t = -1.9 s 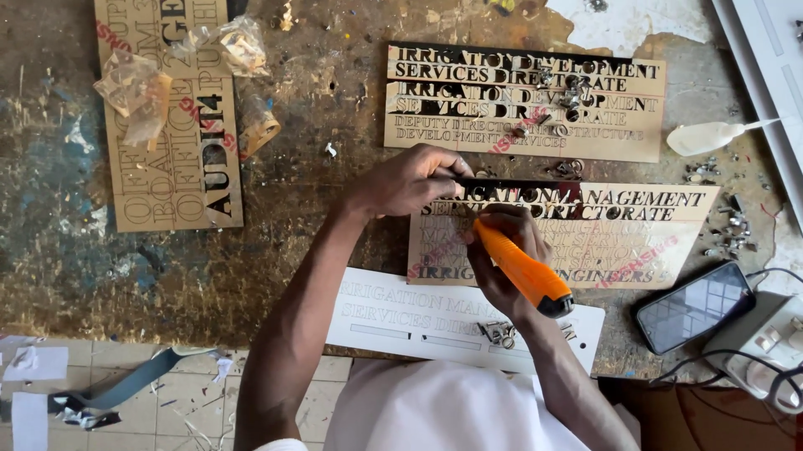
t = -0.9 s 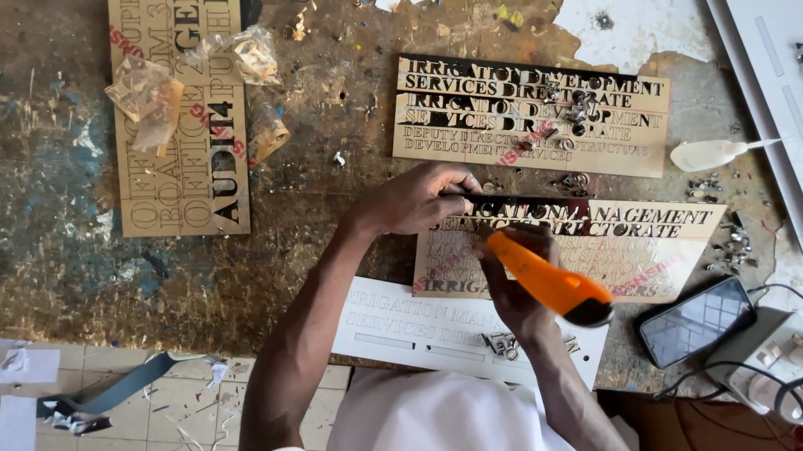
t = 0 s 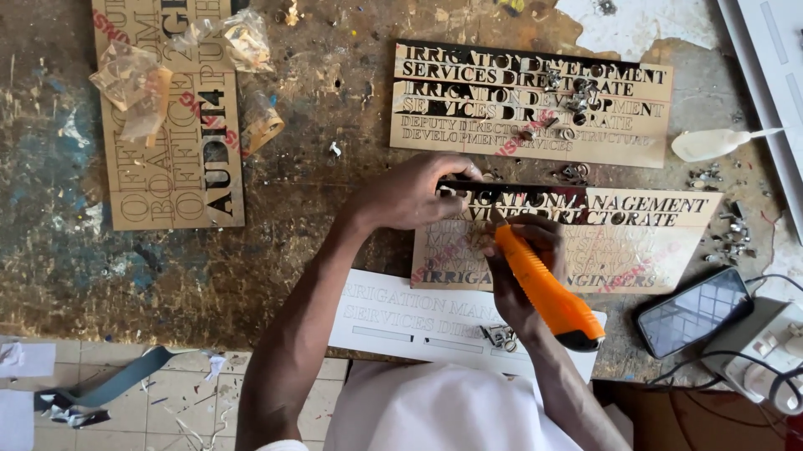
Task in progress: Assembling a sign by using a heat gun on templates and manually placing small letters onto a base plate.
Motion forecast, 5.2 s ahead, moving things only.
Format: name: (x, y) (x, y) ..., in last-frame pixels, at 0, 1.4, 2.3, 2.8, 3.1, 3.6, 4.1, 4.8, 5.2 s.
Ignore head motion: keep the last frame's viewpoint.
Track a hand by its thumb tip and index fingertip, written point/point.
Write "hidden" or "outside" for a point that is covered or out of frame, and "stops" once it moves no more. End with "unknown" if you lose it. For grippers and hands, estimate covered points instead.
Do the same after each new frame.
orange utility knife: (547, 288) (541, 262) (529, 266) (577, 271) (566, 271) (601, 250) (599, 239) (580, 239) (561, 243)
brown Irrigation Management letter template sheet: (561, 238) (563, 241) (566, 241) (574, 240) (568, 244) (565, 232) (583, 231) (592, 232) (592, 232)
left hand: (468, 204)/(479, 183) (475, 211)/(488, 184) (467, 207)/(478, 191) (480, 203)/(496, 189) (468, 226)/(490, 193) (451, 212)/(448, 178) (481, 204)/(461, 143) (471, 203)/(474, 160) (469, 204)/(471, 162)
right hand: (487, 240)/(515, 231) (478, 243)/(494, 220) (474, 243)/(493, 225) (510, 244)/(527, 224) (501, 248)/(524, 225) (522, 230)/(538, 211) (502, 215)/(547, 202) (497, 206)/(539, 203) (491, 213)/(498, 208)

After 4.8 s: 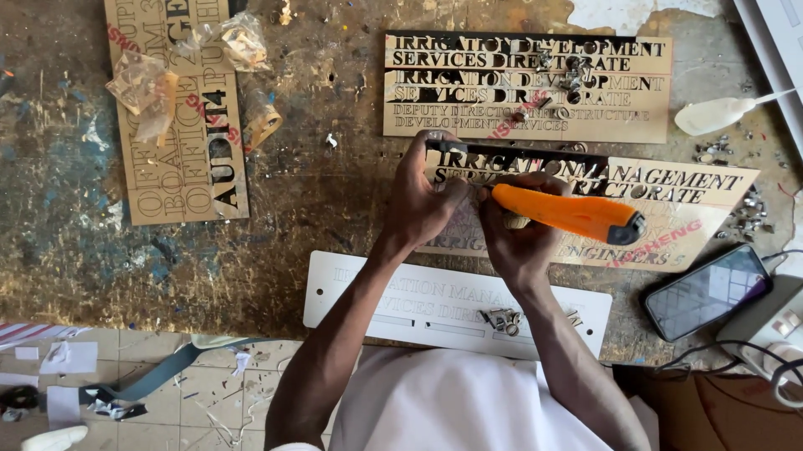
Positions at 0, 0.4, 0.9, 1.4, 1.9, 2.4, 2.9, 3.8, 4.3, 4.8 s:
orange utility knife: (566, 214) (549, 220) (542, 223) (562, 210) (547, 210) (556, 202) (544, 189) (532, 187) (511, 198) (533, 185)
left hand: (459, 185)/(460, 143) (458, 187)/(458, 145) (458, 186)/(458, 146) (459, 182)/(465, 142) (450, 184)/(457, 148) (448, 184)/(451, 135) (454, 186)/(460, 139) (461, 179)/(435, 124) (463, 182)/(439, 125) (452, 185)/(432, 123)
right hand: (484, 187)/(524, 181) (479, 194)/(485, 188) (480, 192)/(485, 186) (475, 184)/(486, 179) (467, 179)/(481, 175) (472, 186)/(483, 178) (471, 185)/(475, 179) stops

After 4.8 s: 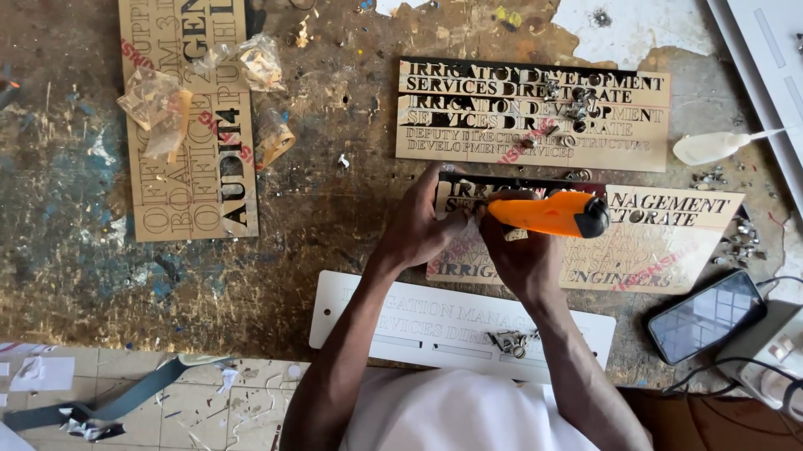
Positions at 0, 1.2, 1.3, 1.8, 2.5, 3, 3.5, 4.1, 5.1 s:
orange utility knife: (547, 213) (517, 247) (526, 245) (571, 243) (539, 240) (558, 244) (546, 249) (539, 249) (575, 185)
left hand: (468, 211)/(446, 149) (473, 212)/(449, 150) (473, 212)/(450, 153) (459, 210)/(445, 154) (458, 213)/(454, 161) (457, 215)/(472, 172) (462, 216)/(469, 171) (456, 208)/(472, 176) (448, 184)/(459, 168)
right hand: (480, 210)/(488, 201) (479, 209)/(483, 206) (479, 211)/(485, 209) (482, 220)/(500, 212) (473, 230)/(483, 214) (475, 220)/(489, 212) (477, 216)/(488, 210) (469, 226)/(476, 216) (510, 195)/(502, 184)

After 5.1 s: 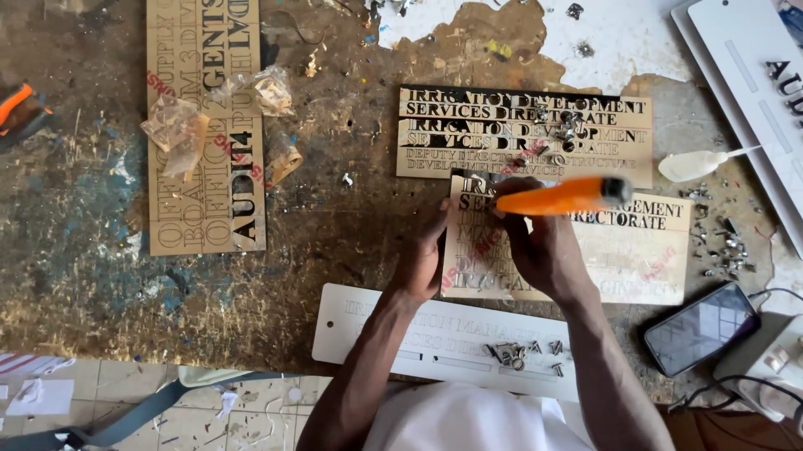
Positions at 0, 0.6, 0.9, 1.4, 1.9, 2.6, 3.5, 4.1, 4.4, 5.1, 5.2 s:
orange utility knife: (561, 197) (506, 194) (515, 181) (538, 147) (542, 138) (512, 145) (533, 166) (554, 164) (591, 176) (664, 210) (680, 214)
left hand: (444, 198)/(454, 185) (445, 202)/(443, 184) (452, 199)/(452, 179) (450, 213)/(452, 198) (454, 216)/(461, 201) (450, 212)/(462, 201) (455, 204)/(466, 207) (467, 204)/(470, 200) (461, 207)/(465, 205) (452, 191)/(440, 179) (466, 210)/(464, 212)
right hand: (501, 207)/(494, 197) (500, 216)/(488, 207) (501, 215)/(491, 211) (494, 202)/(491, 200) (487, 198)/(490, 197) (491, 204)/(486, 201) (509, 205)/(498, 201) (507, 209)/(499, 205) (525, 214)/(515, 206) (569, 236)/(564, 222) (586, 239)/(584, 222)

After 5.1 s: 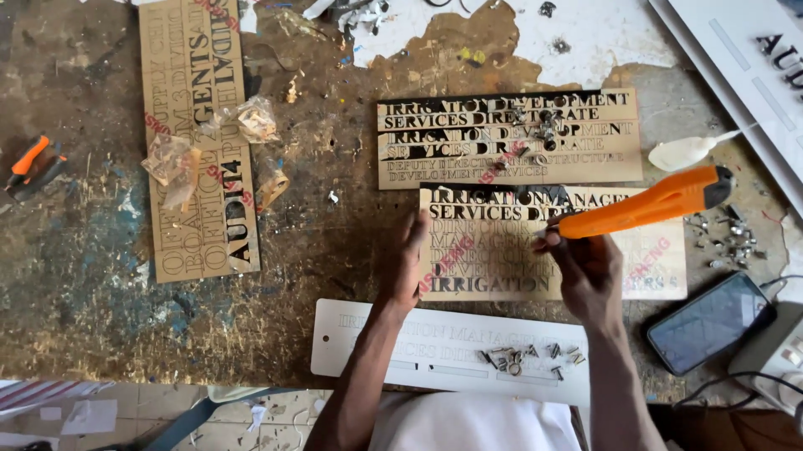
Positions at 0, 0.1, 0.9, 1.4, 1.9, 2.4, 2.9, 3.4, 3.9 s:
orange utility knife: (645, 205) (662, 208) (708, 268) (759, 308) outside (796, 315) (773, 240) (728, 123) (734, 35)
brown Irrigation Management letter template sheet: (552, 243) (554, 243) (551, 243) (564, 239) (495, 204) (529, 235) (495, 175) (501, 94) (518, 33)
left hand: (426, 202)/(421, 190) (441, 220)/(444, 221) (421, 224)/(423, 205) (409, 208)/(415, 195) (335, 202)/(339, 188) (398, 254)/(403, 209) (350, 174)/(354, 167) (384, 90)/(365, 93) (427, 14)/(378, 10)
right hand: (551, 238)/(546, 224) (568, 240)/(566, 223) (606, 274)/(607, 256) (652, 286)/(649, 280) (710, 295)/(712, 301) (677, 280)/(677, 269) (651, 220)/(660, 200) (632, 133)/(650, 112) (638, 64)/(643, 64)

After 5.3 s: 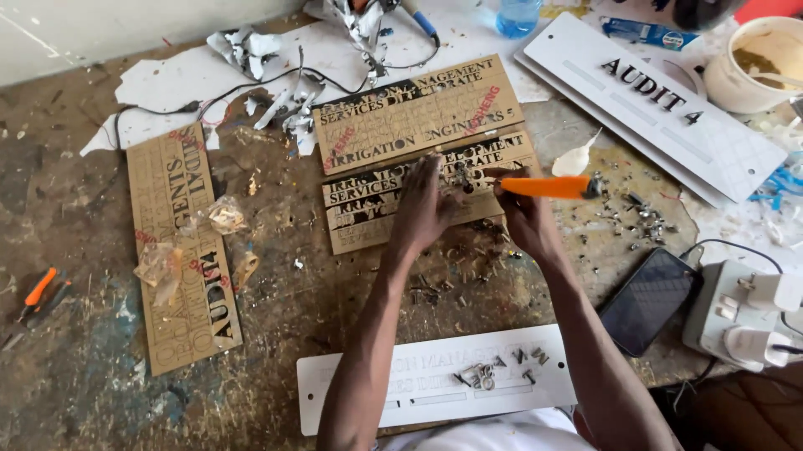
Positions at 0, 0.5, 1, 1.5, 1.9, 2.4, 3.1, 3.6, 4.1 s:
orange utility knife: (547, 187) (578, 228) (576, 241) (575, 267) (573, 279) (620, 272) (620, 259) (618, 238) (604, 245)
left hand: (462, 197)/(440, 153) (400, 232)/(396, 203) (355, 261)/(380, 240) (355, 260)/(384, 238) (362, 265)/(389, 244) (290, 263)/(336, 230) (281, 271)/(315, 241) (294, 266)/(326, 242) (324, 270)/(362, 246)
right hand: (497, 188)/(495, 191) (517, 220)/(520, 222) (515, 231)/(520, 236) (512, 245)/(516, 244) (518, 249)/(520, 248) (539, 242)/(544, 240) (551, 253)/(545, 256) (552, 262)/(552, 262) (549, 283)/(552, 287)

